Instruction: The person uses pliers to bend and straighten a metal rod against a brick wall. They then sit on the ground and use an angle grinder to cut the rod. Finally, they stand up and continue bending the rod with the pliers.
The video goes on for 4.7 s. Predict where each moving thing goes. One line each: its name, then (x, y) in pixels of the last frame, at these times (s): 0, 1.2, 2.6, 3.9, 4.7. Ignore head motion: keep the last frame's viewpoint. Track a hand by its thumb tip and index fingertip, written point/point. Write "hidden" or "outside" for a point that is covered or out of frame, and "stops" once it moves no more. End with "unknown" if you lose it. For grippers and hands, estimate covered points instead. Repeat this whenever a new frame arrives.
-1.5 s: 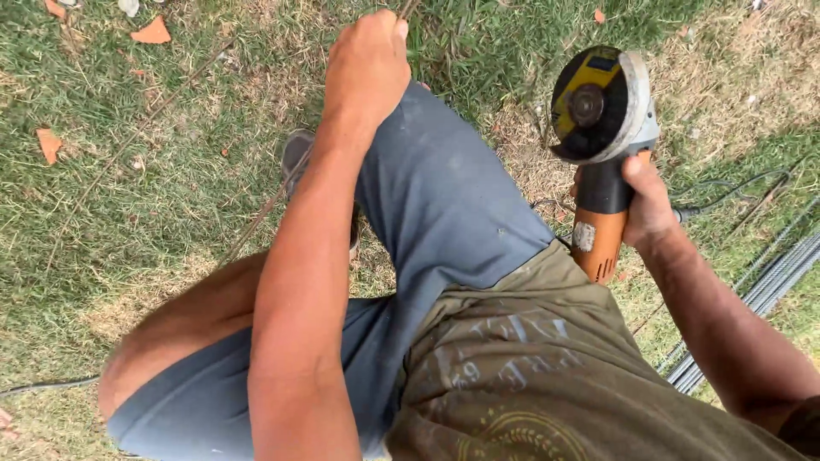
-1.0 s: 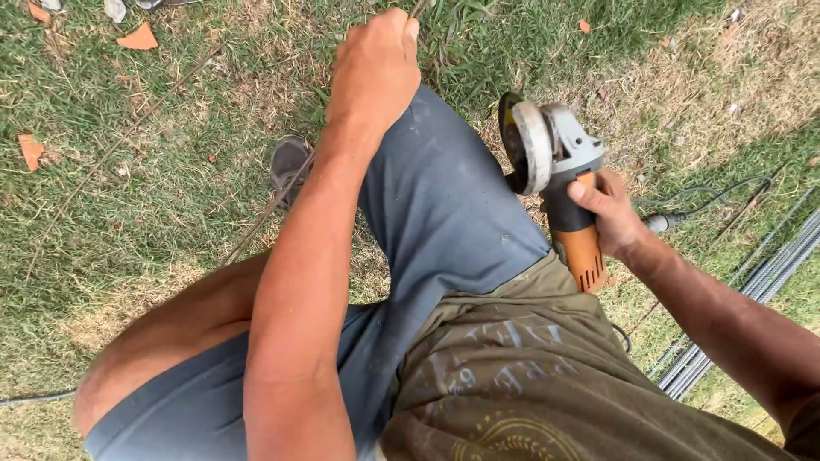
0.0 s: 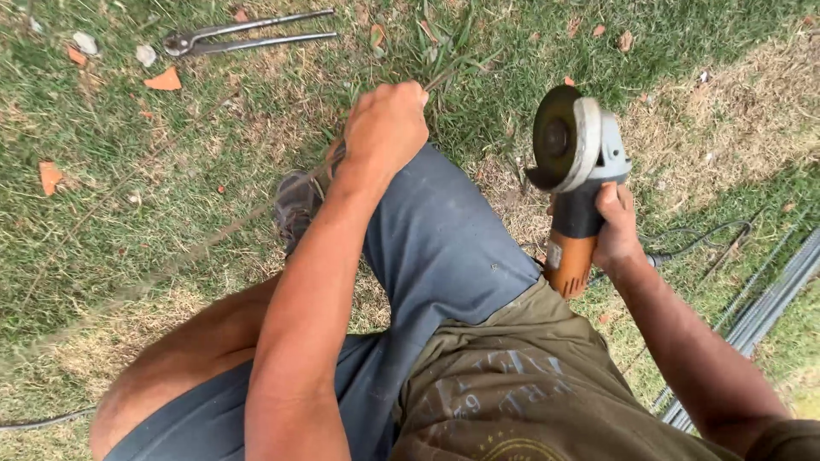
orange and black angle grinder: (579, 195) (534, 200) (535, 198) (553, 180) (561, 122)
bundle of thin rusty rods: (224, 233) (243, 188) (231, 182) (252, 194) (265, 217)
left hand: (416, 103)/(415, 112) (452, 121)/(465, 120) (465, 111)/(469, 127) (456, 114)/(466, 110) (447, 131)/(454, 104)
right hand: (604, 196)/(568, 187) (554, 200)/(542, 172) (551, 188)/(546, 167) (568, 165)/(557, 167) (567, 142)/(570, 126)

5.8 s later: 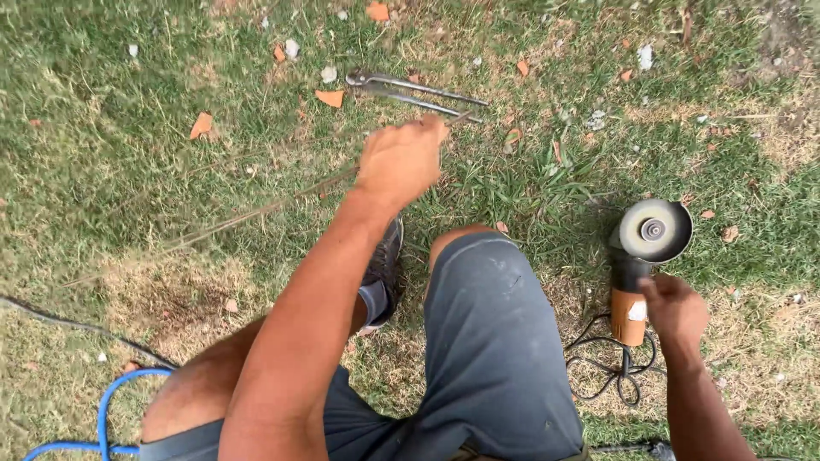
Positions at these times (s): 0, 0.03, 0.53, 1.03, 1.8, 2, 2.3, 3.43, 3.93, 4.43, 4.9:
bundle of thin rusty rods: (295, 199) (308, 191) (284, 137) (308, 153) (282, 150) (296, 145) (314, 138) (203, 153) (248, 156) stops
left hand: (414, 145)/(429, 124) (418, 144)/(433, 123) (486, 161)/(497, 149) (480, 151)/(488, 143) (304, 96)/(302, 74) unknown
right hand: (641, 279)/(655, 277) (653, 274)/(662, 277) (550, 190)/(547, 134) (560, 147)/(565, 130) (572, 139)/(622, 49) (370, 184)/(370, 73) (368, 149)/(381, 141) (328, 112)/(323, 114) (476, 24)/(471, 1) outside outside

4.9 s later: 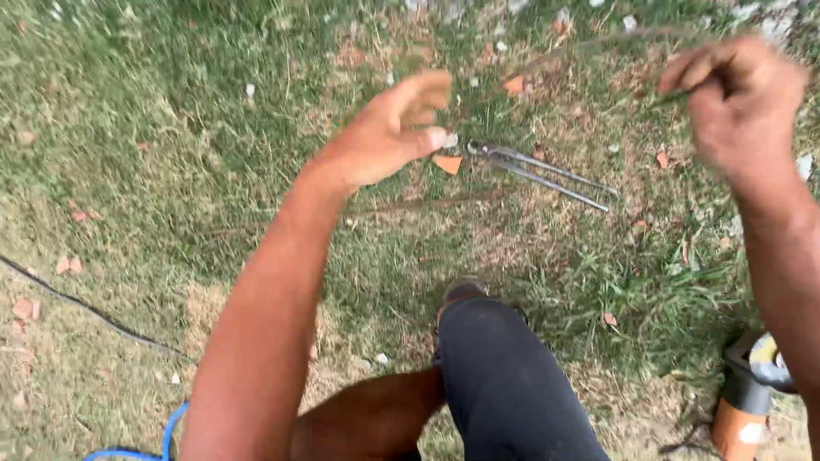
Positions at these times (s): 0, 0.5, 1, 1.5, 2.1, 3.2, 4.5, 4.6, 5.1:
long steel pliers: (538, 173) (538, 173) (534, 151) (673, 194) hidden hidden hidden hidden hidden
single curved metal rod: (564, 51) (285, 154) (296, 309) (289, 316) outside hidden hidden hidden hidden
left hand: (436, 139)/(439, 82) (273, 213)/(288, 217) (281, 316)/(279, 322) (270, 334)/(272, 326) outside unknown
right hand: (706, 73)/(689, 83) (522, 170)/(542, 114) (569, 184)/(562, 173) (657, 223)/(625, 189) unknown

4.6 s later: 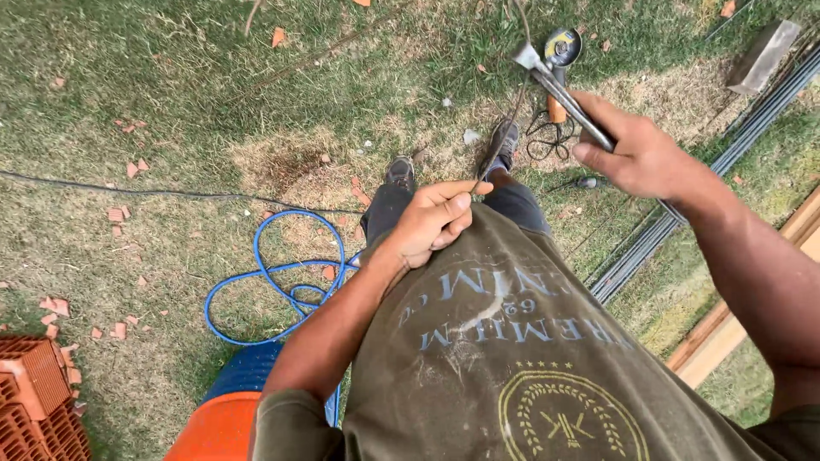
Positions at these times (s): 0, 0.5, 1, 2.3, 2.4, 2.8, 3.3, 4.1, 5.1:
long steel pliers: (577, 113) (614, 108) (615, 100) (606, 124) (626, 107) (628, 102) (611, 124) (661, 109) (615, 122)
single curved metal rod: (523, 92) (540, 81) (553, 63) (561, 65) (569, 61) (568, 59) (576, 64) (592, 70) outside
left hand: (466, 197)/(486, 185) (485, 190)/(501, 175) (490, 187)/(504, 172) (488, 193)/(503, 185) (489, 196)/(502, 188) (484, 199)/(499, 188) (479, 196)/(494, 190) (488, 211)/(506, 206) (524, 185)/(536, 180)
right hand: (579, 151)/(563, 95) (604, 149)/(598, 80) (613, 149)/(607, 76) (594, 164)/(592, 95) (620, 156)/(609, 86) (622, 146)/(614, 75) (588, 162)/(603, 92) (655, 160)/(641, 79) (581, 149)/(582, 129)

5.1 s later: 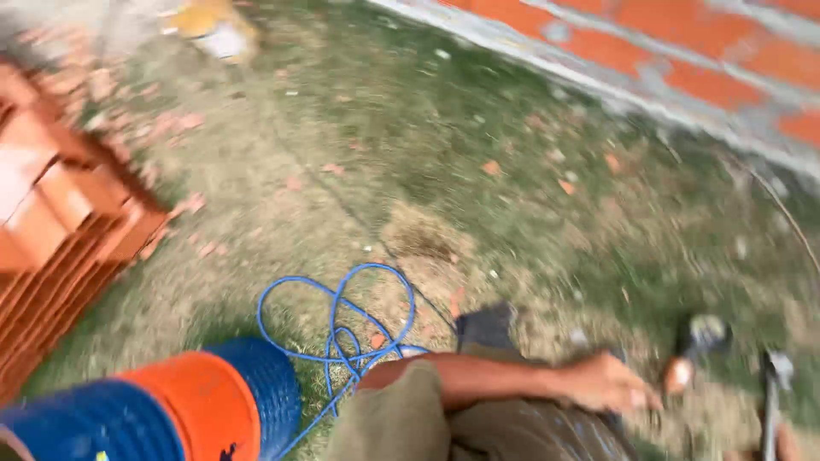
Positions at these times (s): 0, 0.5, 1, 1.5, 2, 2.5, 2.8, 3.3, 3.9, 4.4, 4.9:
long steel pliers: (773, 410) (737, 360) (701, 310) (679, 360) (774, 386) (776, 395) (754, 389) outside outside outside outside
single curved metal rod: (788, 224) (752, 269) (745, 273) (738, 277) (744, 302) (770, 314) (773, 313) outside outside outside outside
left hand: (645, 400)/(658, 404) (625, 350)/(639, 351) (604, 332)/(618, 328) (588, 342)/(606, 342) (589, 369)/(605, 371) (594, 368)/(610, 372) (594, 367)/(611, 371) (710, 364)/(729, 371) (706, 369)/(720, 376) (699, 348)/(720, 358) (693, 354)/(710, 361)

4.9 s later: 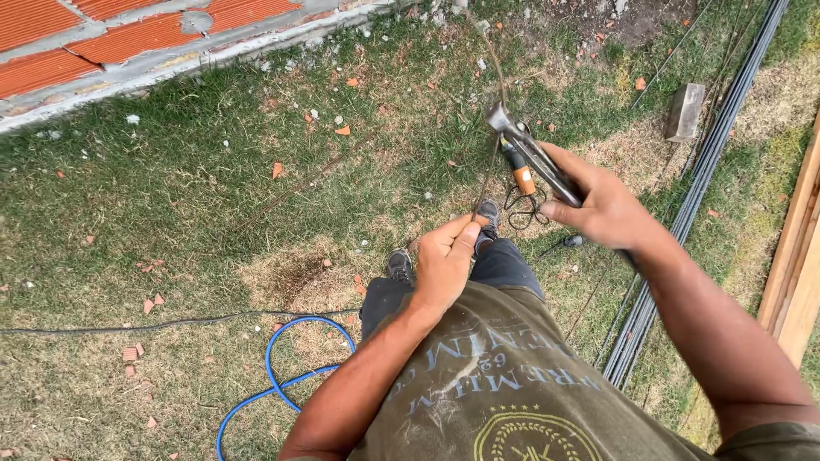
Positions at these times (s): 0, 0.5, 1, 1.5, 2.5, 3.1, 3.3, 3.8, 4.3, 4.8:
long steel pliers: (550, 174) (576, 148) (565, 161) (552, 170) (551, 173) (593, 142) (580, 151) (565, 170) (565, 165) (581, 156)
single curved metal rod: (498, 125) (511, 113) (514, 106) (521, 106) (519, 105) (533, 90) (534, 88) (543, 99) (540, 100) (554, 83)
left hand: (473, 225)/(485, 219) (478, 230)/(490, 222) (469, 230)/(485, 227) (469, 229)/(485, 228) (472, 229)/(487, 228) (477, 242)/(490, 242) (472, 241)/(487, 240) (471, 242)/(485, 239) (465, 241)/(480, 241) (475, 245)/(492, 247)
right hand: (546, 205)/(535, 143) (577, 187)/(560, 116) (552, 200)/(553, 128) (534, 205)/(547, 136) (532, 209)/(544, 138) (583, 189)/(575, 113) (567, 195)/(573, 119) (537, 201)/(560, 132) (544, 204)/(564, 136) (556, 192)/(577, 119)

